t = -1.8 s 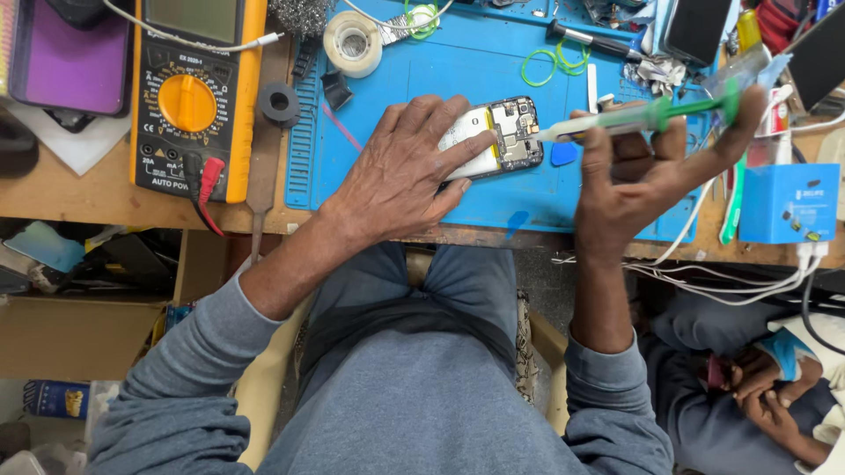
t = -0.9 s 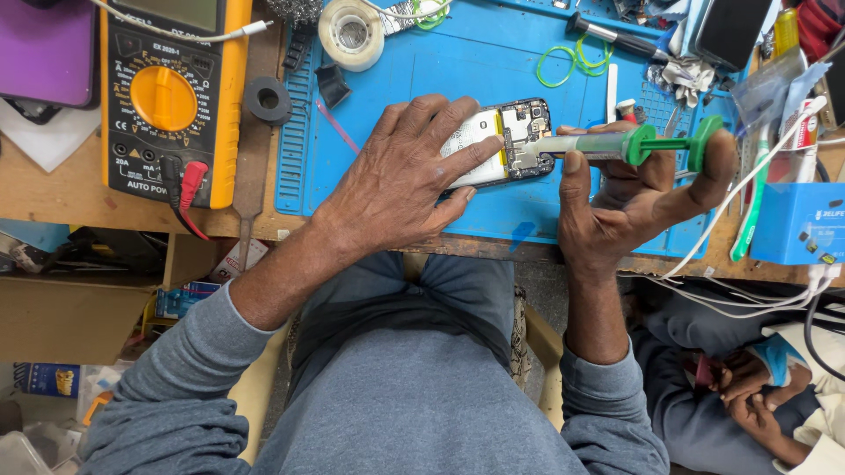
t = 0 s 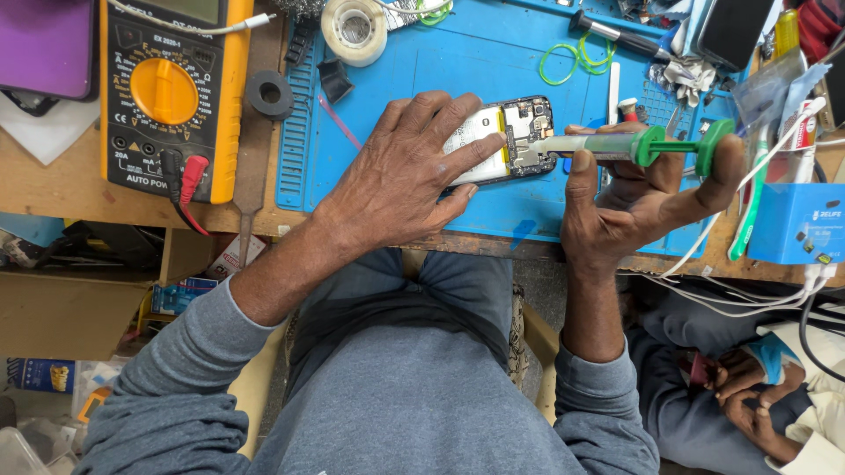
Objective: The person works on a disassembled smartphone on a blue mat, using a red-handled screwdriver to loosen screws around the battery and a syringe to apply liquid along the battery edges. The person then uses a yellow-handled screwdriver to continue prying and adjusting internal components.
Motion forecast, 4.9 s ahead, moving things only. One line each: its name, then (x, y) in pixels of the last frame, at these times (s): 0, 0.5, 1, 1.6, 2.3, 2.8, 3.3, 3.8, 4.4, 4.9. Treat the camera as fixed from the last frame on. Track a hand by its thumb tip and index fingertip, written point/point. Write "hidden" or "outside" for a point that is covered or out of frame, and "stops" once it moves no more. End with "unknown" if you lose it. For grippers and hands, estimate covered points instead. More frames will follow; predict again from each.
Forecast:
flux syringe with green plunger: (618, 145) (616, 146) (615, 147) (613, 149) (611, 150) (609, 148) (659, 144) (510, 156) (506, 153) (585, 132)
left hand: (467, 190)/(496, 135) (467, 189)/(498, 134) (467, 190)/(497, 134) (467, 189)/(497, 134) (467, 190)/(497, 135) (467, 191)/(497, 134) (417, 206)/(409, 132) (414, 201)/(381, 115) (414, 199)/(378, 114) (415, 201)/(388, 141)
right hand: (581, 156)/(723, 164) (582, 156)/(726, 161) (582, 156)/(723, 166) (580, 159)/(716, 167) (575, 155)/(716, 165) (577, 154)/(722, 161) (621, 150)/(777, 163) (485, 161)/(607, 153) (481, 162)/(592, 149) (560, 143)/(719, 150)

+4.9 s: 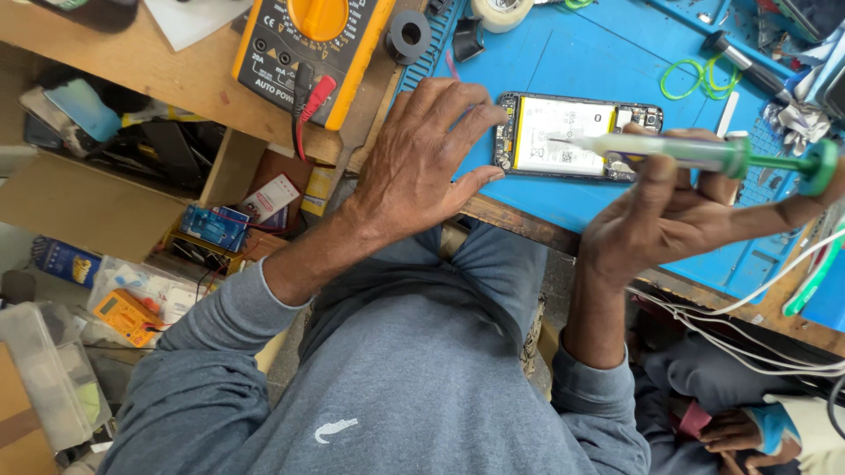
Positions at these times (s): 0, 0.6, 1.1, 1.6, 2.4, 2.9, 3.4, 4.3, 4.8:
flux syringe with green plunger: (693, 153) (741, 216) (764, 246) (771, 256) (728, 228) (722, 213) (626, 165) (593, 149) (593, 150)
left hand: (499, 180)/(498, 113) (503, 172)/(497, 145) (503, 163)/(493, 139) (492, 160)/(483, 131) (504, 195)/(506, 141) (493, 178)/(496, 123) (476, 209)/(498, 150) stops
right hand: (663, 158)/(832, 200) (664, 188)/(800, 235) (652, 196)/(789, 234) (647, 199)/(793, 241) (648, 189)/(785, 225) (656, 184)/(804, 215) (583, 152)/(727, 170) (575, 155)/(708, 166) (579, 153)/(716, 165)

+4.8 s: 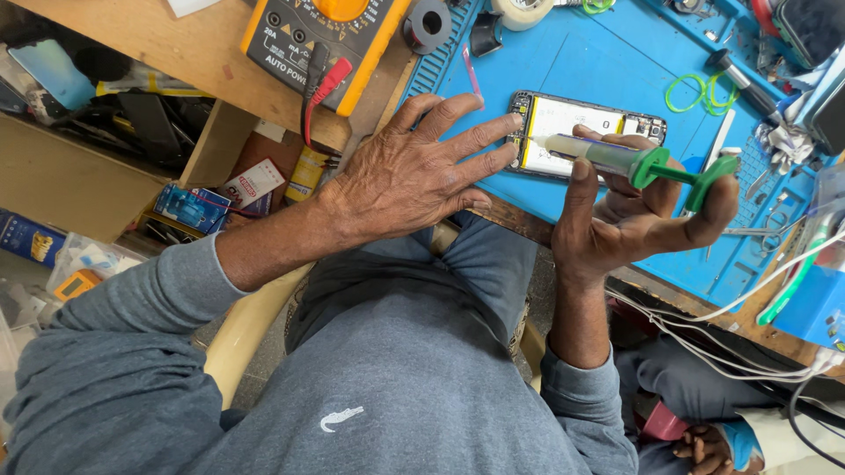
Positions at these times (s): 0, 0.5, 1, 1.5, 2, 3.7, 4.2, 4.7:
flux syringe with green plunger: (618, 160) (612, 162) (613, 168) (660, 165) (760, 202) (737, 179) stops
yellow-handled soldering iron: hidden hidden hidden hidden outside hidden (685, 349) (653, 319)
left hand: (483, 207)/(508, 146) (487, 209)/(511, 146) (484, 207)/(510, 146) (482, 204)/(511, 145) (495, 181)/(539, 96) outside outside unknown
right hand: (584, 160)/(719, 182) (583, 161)/(718, 182) (577, 163)/(709, 192) (635, 159)/(791, 213) (742, 217)/(829, 177) unknown

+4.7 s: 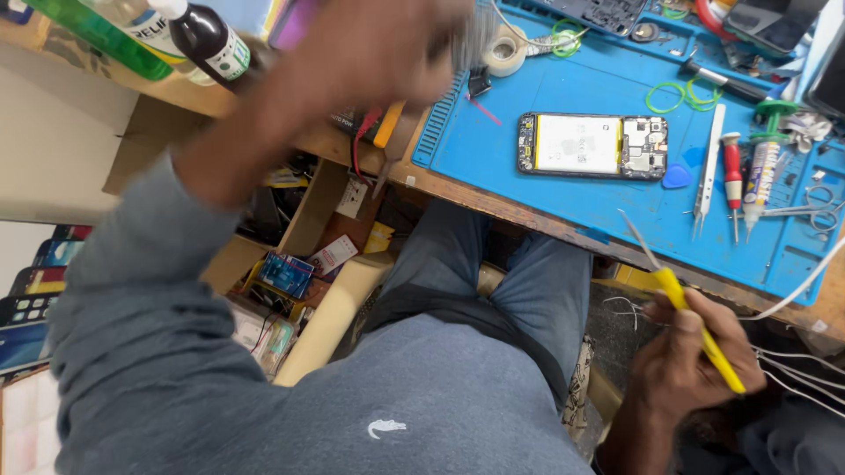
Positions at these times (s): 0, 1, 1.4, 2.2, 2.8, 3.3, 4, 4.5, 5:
yellow-handled soldering iron: (687, 311) (572, 254) (552, 230) (529, 230) (579, 232) (670, 253) (753, 273) (706, 227) (686, 227)
ball of steel wool: (474, 52) (448, 162) (455, 162) (464, 160) (467, 158) (463, 123) hidden hidden hidden
right hand: (681, 304)/(686, 295) (517, 245)/(523, 232) (512, 228)/(515, 207) (531, 220)/(524, 206) (580, 217)/(565, 205) (646, 231)/(642, 224) (744, 256)/(752, 243) (685, 203)/(694, 195) (663, 207)/(674, 196)

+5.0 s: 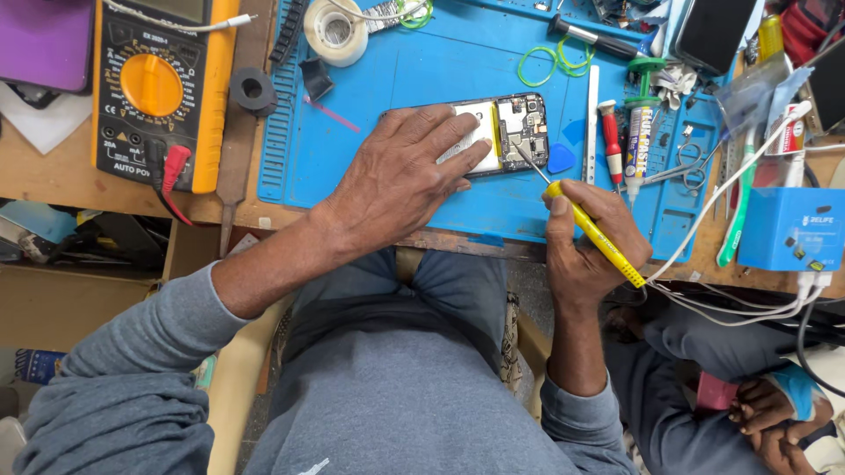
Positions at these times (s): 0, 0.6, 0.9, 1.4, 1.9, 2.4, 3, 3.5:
yellow-handled soldering iron: (584, 222) (583, 220) (582, 219) (582, 219) (597, 221) (715, 266) (717, 242) (682, 224)
left hand: (461, 191)/(483, 141) (464, 187)/(488, 142) (464, 185)/(486, 143) (466, 185)/(487, 146) (464, 185)/(483, 147) (442, 187)/(469, 149) (434, 164)/(457, 111) (344, 19)/outside
right hand: (560, 193)/(569, 182) (557, 193)/(567, 181) (556, 192)/(565, 180) (556, 191)/(565, 179) (574, 193)/(582, 181) (711, 250)/(712, 234) (712, 222)/(731, 204) (677, 203)/(690, 183)

